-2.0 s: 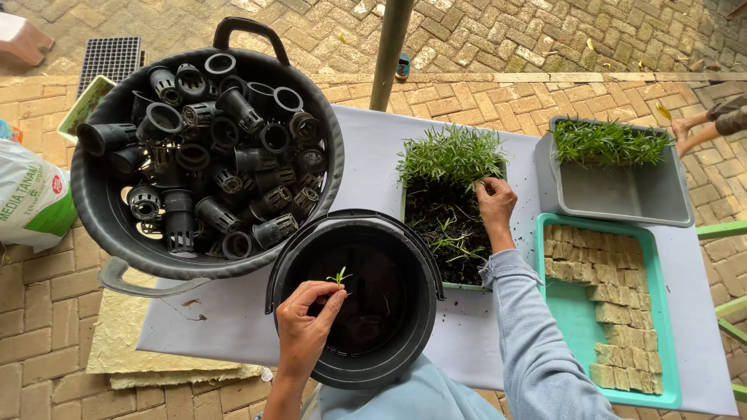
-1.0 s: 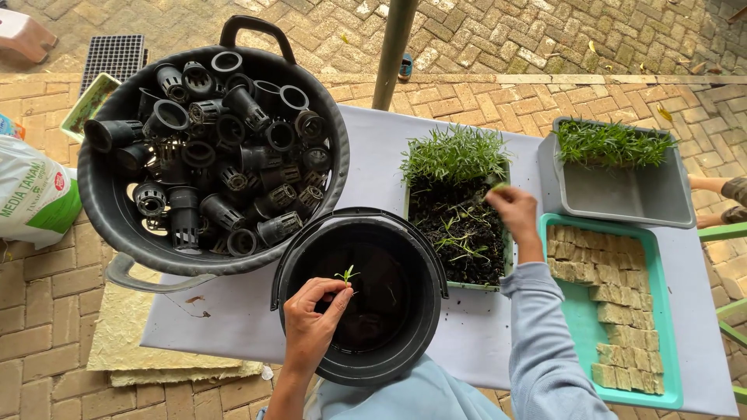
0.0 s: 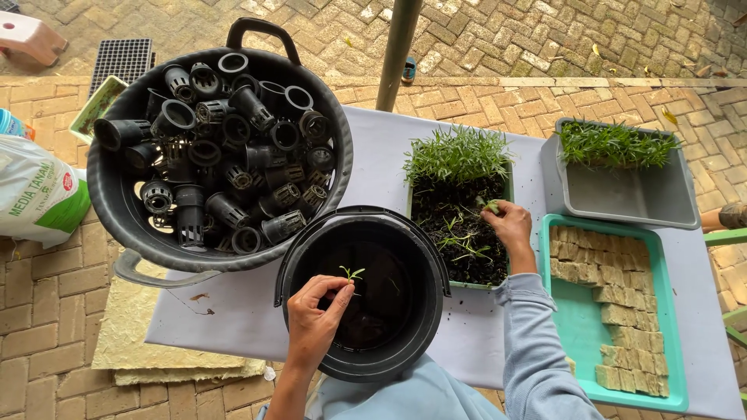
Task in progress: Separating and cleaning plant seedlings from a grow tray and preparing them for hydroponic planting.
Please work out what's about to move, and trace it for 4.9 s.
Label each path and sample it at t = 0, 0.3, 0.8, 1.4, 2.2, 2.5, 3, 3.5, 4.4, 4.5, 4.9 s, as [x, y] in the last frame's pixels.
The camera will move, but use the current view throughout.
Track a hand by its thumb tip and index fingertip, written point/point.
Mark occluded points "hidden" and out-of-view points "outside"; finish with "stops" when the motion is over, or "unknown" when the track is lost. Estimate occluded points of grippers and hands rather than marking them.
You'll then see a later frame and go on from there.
single green seedling: [489, 207] [488, 208] [501, 204] [480, 213] [482, 205] [472, 218] [371, 270] hidden hidden hidden hidden
right hand: [482, 209]/[484, 202] [482, 212]/[488, 206] [492, 207]/[489, 201] [472, 218]/[475, 212] [475, 211]/[475, 204] [467, 223]/[466, 216] [366, 288]/[363, 279] [363, 279]/[360, 269] [360, 287]/[350, 275] [366, 289]/[353, 267] [477, 185]/[477, 178]

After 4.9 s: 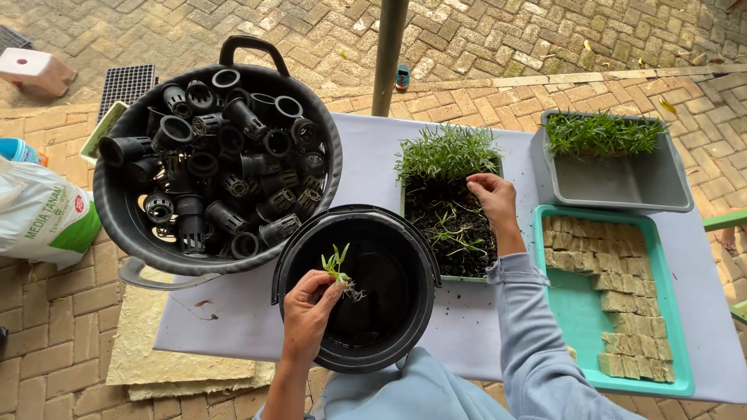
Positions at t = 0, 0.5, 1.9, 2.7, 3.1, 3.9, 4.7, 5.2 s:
single green seedling: hidden hidden hidden [452, 179] [458, 198] [443, 204] [362, 261] [356, 263]
right hand: [467, 184]/[467, 178] [436, 184]/[439, 177] [429, 177]/[435, 173] [456, 177]/[455, 173] [450, 202]/[451, 197] [441, 206]/[438, 197] [360, 268]/[357, 259] [369, 270]/[366, 268]

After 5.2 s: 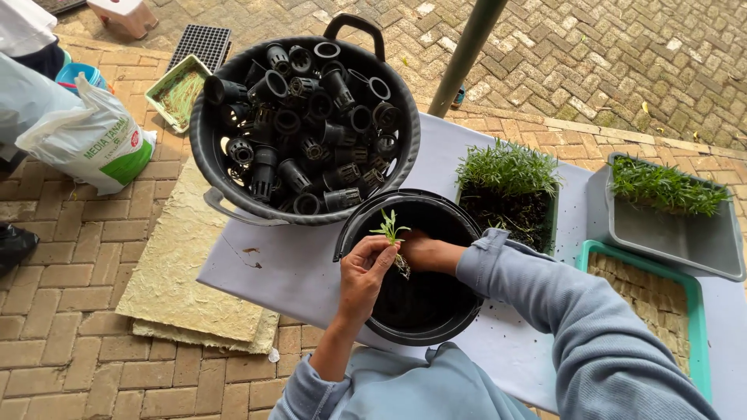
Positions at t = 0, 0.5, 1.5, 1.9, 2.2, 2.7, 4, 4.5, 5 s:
left hand: [394, 251]/[396, 247] [398, 248]/[399, 246] [409, 262]/[411, 257] [405, 256]/[406, 250] [408, 256]/[409, 251] [409, 258]/[409, 251] [406, 260]/[409, 253] stops
right hand: [402, 261]/[399, 258] [419, 253]/[415, 244] [412, 253]/[407, 243] [497, 193]/[496, 189] [490, 187]/[493, 183] [492, 183]/[497, 182] [424, 258]/[418, 254] [415, 258]/[413, 254] [421, 264]/[412, 247]

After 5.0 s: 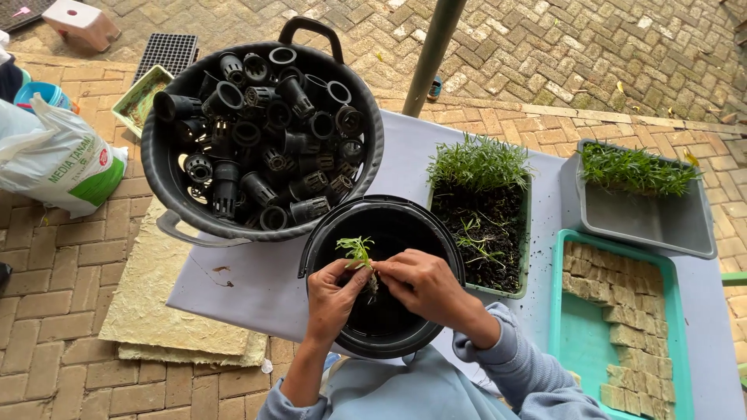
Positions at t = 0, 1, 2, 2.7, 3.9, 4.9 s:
bunch of green seedlings: [363, 259] [363, 263] [366, 263] [366, 262] [372, 254] [390, 236]
single green seedling: hidden hidden hidden [498, 204] [389, 239] hidden
left hand: [369, 269]/[371, 263] [373, 271]/[372, 267] [376, 273]/[374, 268] [377, 272]/[375, 271] [378, 267]/[382, 261] [382, 301]/[371, 285]
right hand: [386, 277]/[376, 260] [464, 193]/[470, 194] [466, 177]/[468, 178] [492, 210]/[496, 207] [384, 256]/[383, 250] [397, 244]/[386, 233]

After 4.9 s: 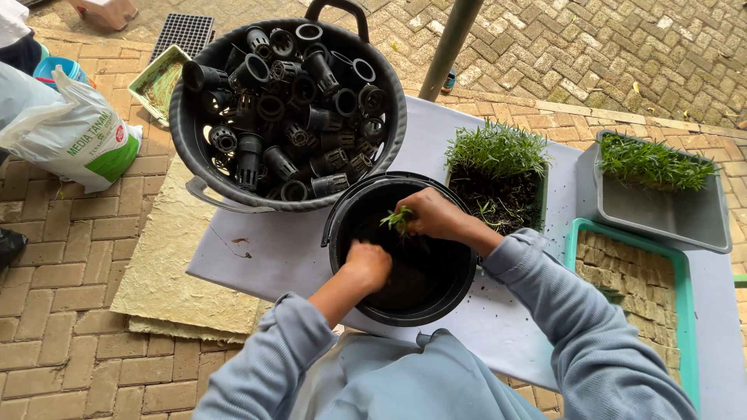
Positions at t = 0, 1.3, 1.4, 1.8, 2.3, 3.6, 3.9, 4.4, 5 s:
bunch of green seedlings: [400, 220] [411, 210] [416, 210] [415, 215] [415, 221] [372, 210] [369, 208] [385, 219] [393, 226]
left hand: [388, 285]/[378, 269] [389, 287]/[383, 276] [385, 284]/[377, 274] [380, 292]/[373, 266] [398, 232]/[396, 221] [381, 218]/[383, 215] [376, 218]/[379, 213] [389, 231]/[392, 229] [395, 241]/[399, 241]
right hand: [407, 228]/[397, 217] [408, 218]/[411, 208] [413, 218]/[413, 209] [399, 225]/[396, 221] [414, 227]/[414, 215] [398, 239]/[392, 231] [389, 247]/[384, 242] [402, 223]/[397, 220] [403, 230]/[401, 230]

